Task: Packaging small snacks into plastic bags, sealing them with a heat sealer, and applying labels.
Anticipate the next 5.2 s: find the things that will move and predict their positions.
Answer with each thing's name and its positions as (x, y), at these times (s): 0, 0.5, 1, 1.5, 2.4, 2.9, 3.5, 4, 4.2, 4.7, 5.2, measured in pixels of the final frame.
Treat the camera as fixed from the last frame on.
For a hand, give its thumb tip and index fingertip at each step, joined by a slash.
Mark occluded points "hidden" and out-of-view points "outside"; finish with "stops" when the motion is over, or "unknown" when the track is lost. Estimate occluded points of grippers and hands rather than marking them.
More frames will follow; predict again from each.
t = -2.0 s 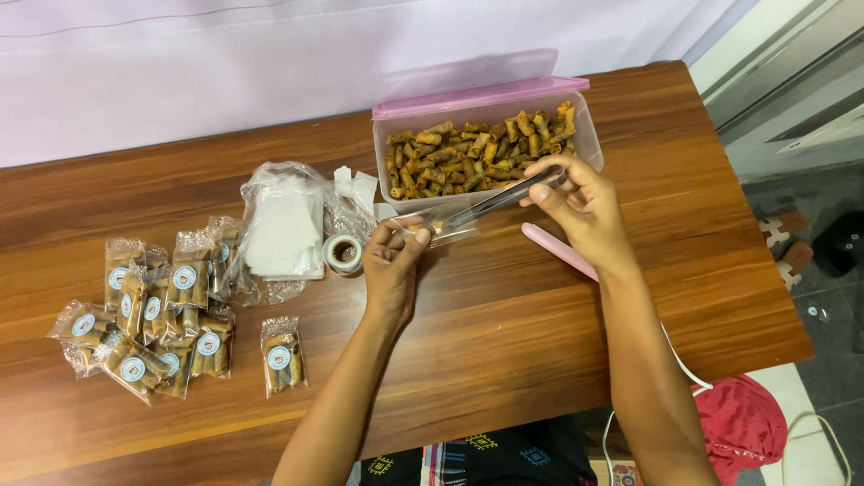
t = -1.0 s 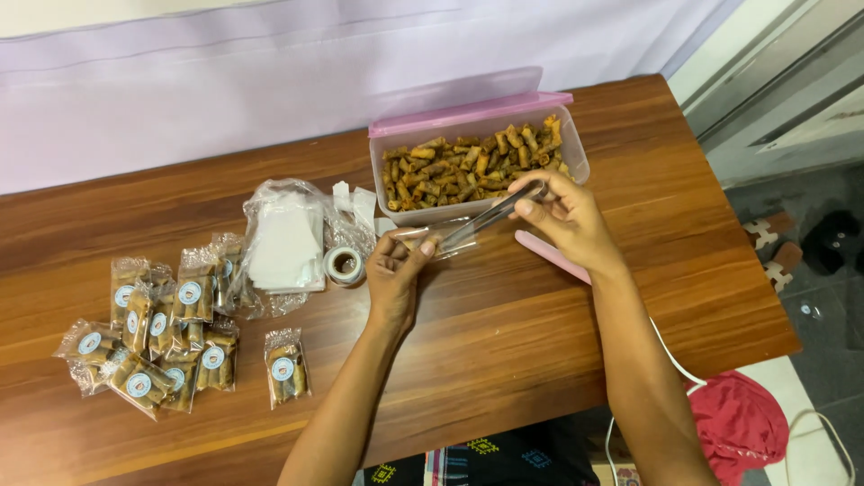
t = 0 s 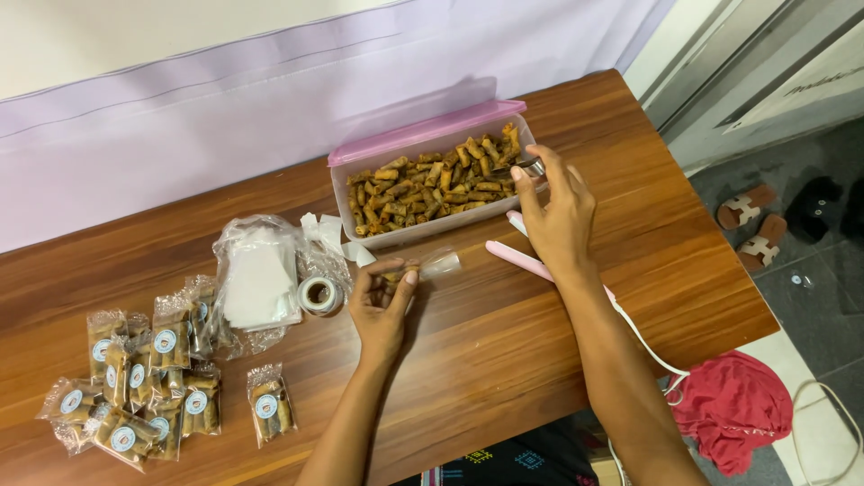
metal tongs: (517, 170) (541, 163) (535, 159) (480, 192) (439, 218) (441, 219) (429, 236) stops
small clear plastic bag: (420, 270) (399, 258) (394, 259) (387, 249) (387, 255) (379, 257) (385, 263) (380, 263) (381, 264) (386, 261) (390, 270)
fried mini spring roll: (394, 277) (376, 266) (369, 268) hidden hidden hidden hidden hidden hidden hidden (384, 293)
fried mini spring roll: hidden hidden hidden (415, 217) (376, 250) (375, 248) (367, 266) (364, 265) (365, 267) (361, 275) hidden
left hand: (415, 272)/(402, 259) (388, 262)/(369, 244) (385, 262)/(368, 243) (372, 260)/(365, 246) (378, 260)/(368, 253) (374, 263)/(367, 256) (377, 269)/(378, 260) (374, 265)/(374, 259) (383, 262)/(379, 251) (386, 268)/(378, 255) (378, 264)/(377, 253)
right hand: (515, 168)/(529, 145) (560, 152)/(567, 143) (560, 151)/(565, 141) (514, 176)/(514, 166) (470, 206)/(472, 192) (473, 207)/(474, 194) (462, 222)/(463, 207) (463, 216)/(462, 201) (460, 216)/(460, 203) (449, 223)/(448, 210) (449, 221)/(447, 207)

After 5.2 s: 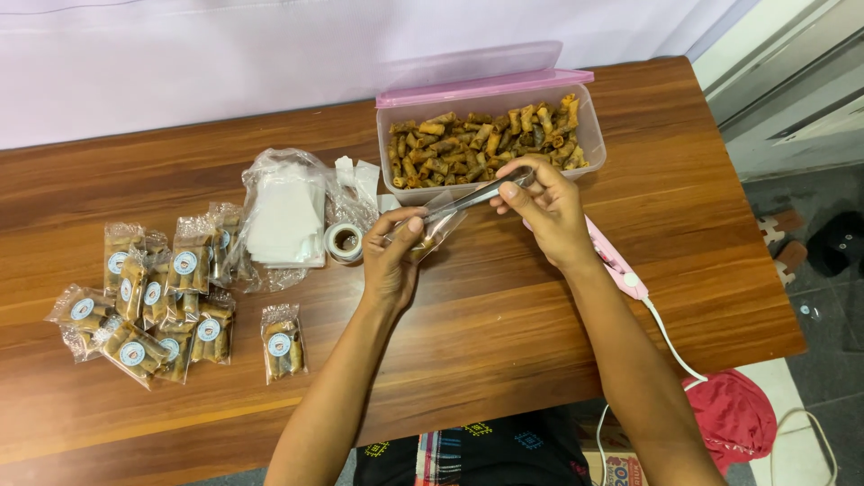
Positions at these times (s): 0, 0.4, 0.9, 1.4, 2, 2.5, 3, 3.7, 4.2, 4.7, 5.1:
metal tongs: (477, 197) (492, 190) (501, 192) (541, 155) (516, 131) (534, 111) (530, 155) (517, 176) (491, 190) (510, 183) (511, 200)
small clear plastic bag: (428, 228) (438, 223) (442, 225) (435, 214) (439, 211) (435, 207) (435, 206) (436, 210) (440, 213) (440, 212) (443, 223)
fried mini spring roll: (419, 251) (429, 240) (432, 242) (428, 230) (434, 225) (431, 223) (433, 223) (436, 221) (435, 227) (434, 225) hidden
fried mini spring roll: hidden hidden hidden hidden hidden (480, 107) (471, 155) (453, 189) (445, 213) (446, 212) (450, 228)
left hand: (418, 219)/(416, 208) (420, 216)/(423, 206) (416, 215)/(430, 202) (425, 220)/(422, 195) (429, 219)/(423, 197) (423, 218)/(419, 201) (424, 218)/(419, 198) (423, 216)/(420, 198) (425, 217)/(426, 199) (425, 218)/(426, 199) (440, 223)/(428, 201)
right hand: (504, 184)/(503, 170) (525, 178)/(523, 161) (532, 180)/(530, 165) (576, 153)/(579, 137) (518, 141)/(515, 121) (555, 119)/(560, 104) (573, 152)/(570, 147) (544, 163)/(545, 157) (523, 179)/(524, 166) (539, 175)/(539, 163) (538, 184)/(538, 175)

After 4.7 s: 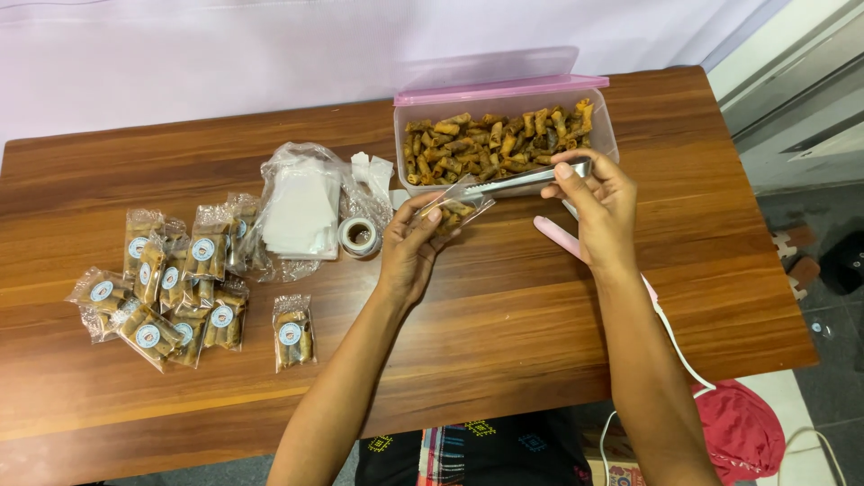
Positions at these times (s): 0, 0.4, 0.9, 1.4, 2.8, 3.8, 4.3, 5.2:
metal tongs: (525, 180) (525, 197) (520, 189) (508, 198) (594, 138) (501, 122) (542, 151) (542, 160)
small clear plastic bag: (454, 208) (456, 219) (449, 213) (445, 215) (439, 217) stops
right hand: (554, 172)/(554, 161) (552, 182)/(553, 174) (548, 179)/(546, 168) (538, 178)/(541, 172) (620, 147)/(633, 128) (515, 130)/(513, 114) (561, 151)/(567, 136) (559, 154)/(568, 146)

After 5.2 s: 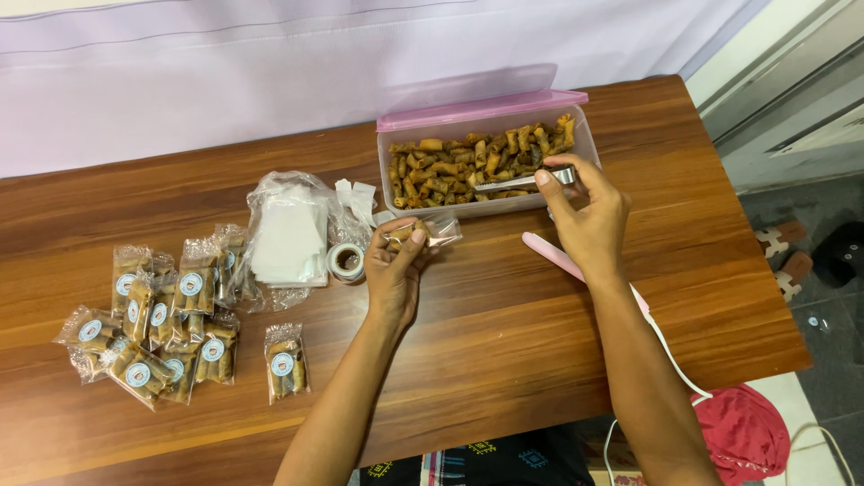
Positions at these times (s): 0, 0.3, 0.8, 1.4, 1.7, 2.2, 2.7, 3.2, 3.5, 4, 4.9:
metal tongs: (524, 181) (529, 177) (521, 189) (503, 190) stops
small clear plastic bag: (424, 234) (423, 233) (421, 229) (416, 223) stops
pale fried mini spring roll: (475, 185) (474, 182) (462, 203) (443, 196) (438, 194) (434, 196) (440, 193) (445, 193) (446, 191) (447, 189) (439, 198)
left hand: (421, 232)/(412, 220) (419, 230)/(412, 218) (415, 228)/(407, 216) (412, 230)/(398, 217) stops
right hand: (541, 174)/(548, 166) (551, 172)/(555, 165) (556, 169)/(554, 166) (541, 179)/(538, 175) (537, 179)/(535, 176) (533, 181)/(531, 174) (541, 178)/(539, 175) stops

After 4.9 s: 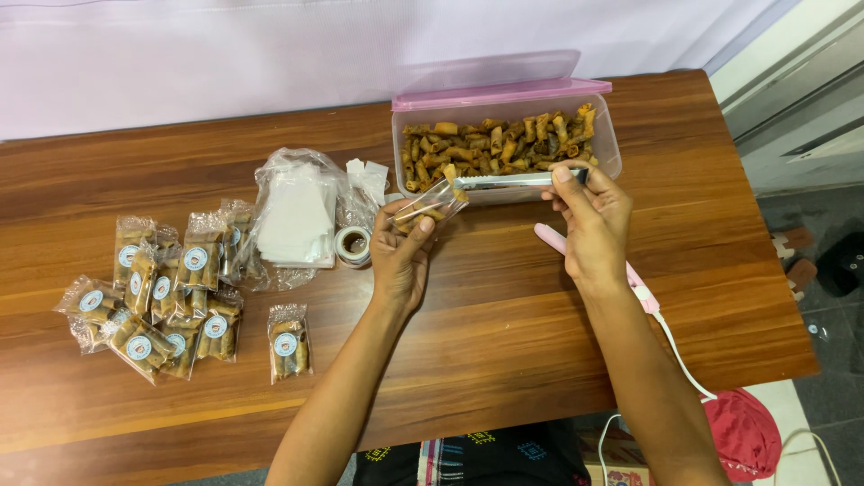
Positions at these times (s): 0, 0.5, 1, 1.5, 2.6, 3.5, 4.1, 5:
metal tongs: (520, 180) (522, 183) (526, 186) (537, 186) (522, 182) (522, 200) (523, 198) (516, 200)
small clear plastic bag: (429, 209) (427, 213) (431, 213) (432, 216) (431, 225) (438, 227) (446, 229) (446, 233)
fried mini spring roll: (406, 213) (403, 214) (405, 215) (408, 217) hidden hidden hidden (421, 234)
pale fried mini spring roll: (455, 184) (455, 190) (460, 195) (467, 200) (454, 190) (456, 224) (456, 227) (453, 231)
left hand: (427, 219)/(408, 203) (426, 216)/(409, 201) (427, 218)/(412, 203) (432, 222)/(416, 204) (429, 217)/(418, 209) (435, 221)/(428, 212) (438, 218)/(436, 208) (449, 229)/(437, 209)
right hand: (558, 172)/(557, 168) (551, 178)/(555, 167) (565, 180)/(567, 171) (575, 177)/(577, 166) (555, 192)/(556, 180) (558, 188)/(558, 180) (556, 182)/(554, 170) (544, 182)/(543, 173)

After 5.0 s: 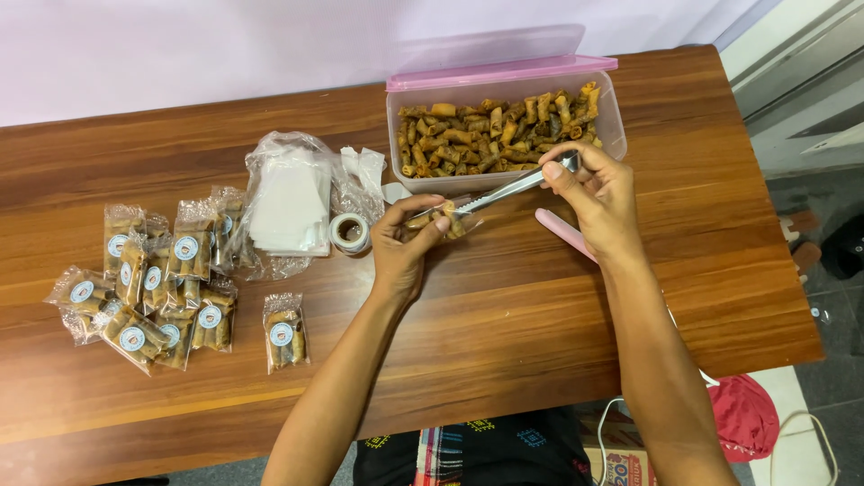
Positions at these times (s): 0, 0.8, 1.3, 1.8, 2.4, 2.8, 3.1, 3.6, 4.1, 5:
metal tongs: (517, 185) (508, 189) (498, 199) (506, 190) (515, 184) (526, 151) (528, 144) (529, 143) (521, 151) (521, 151)
small clear plastic bag: (444, 220) (429, 221) (441, 222) (429, 216) (428, 216) (430, 211) (434, 217) (436, 217) (448, 221) (462, 256)
fried mini spring roll: (419, 221) (409, 225) (415, 225) (404, 220) (403, 220) hidden hidden hidden hidden (471, 270)
pale fried mini spring roll: (451, 219) (443, 217) (447, 222) (437, 220) (438, 219) (439, 214) (443, 224) (444, 222) (454, 219) (467, 245)
left hand: (447, 216)/(434, 195) (447, 218)/(430, 196) (454, 219)/(437, 199) (433, 212)/(419, 196) (433, 211)/(419, 195) (430, 209)/(416, 194) (431, 210)/(417, 198) (431, 213)/(417, 195) (447, 216)/(424, 189) (457, 223)/(448, 219)
right hand: (546, 166)/(545, 157) (540, 172)/(539, 164) (518, 177)/(519, 166) (535, 173)/(537, 163) (543, 175)/(541, 163) (547, 157)/(554, 140) (548, 154)/(552, 137) (552, 153)/(551, 143) (468, 213)/(468, 206) (476, 225)/(477, 220)

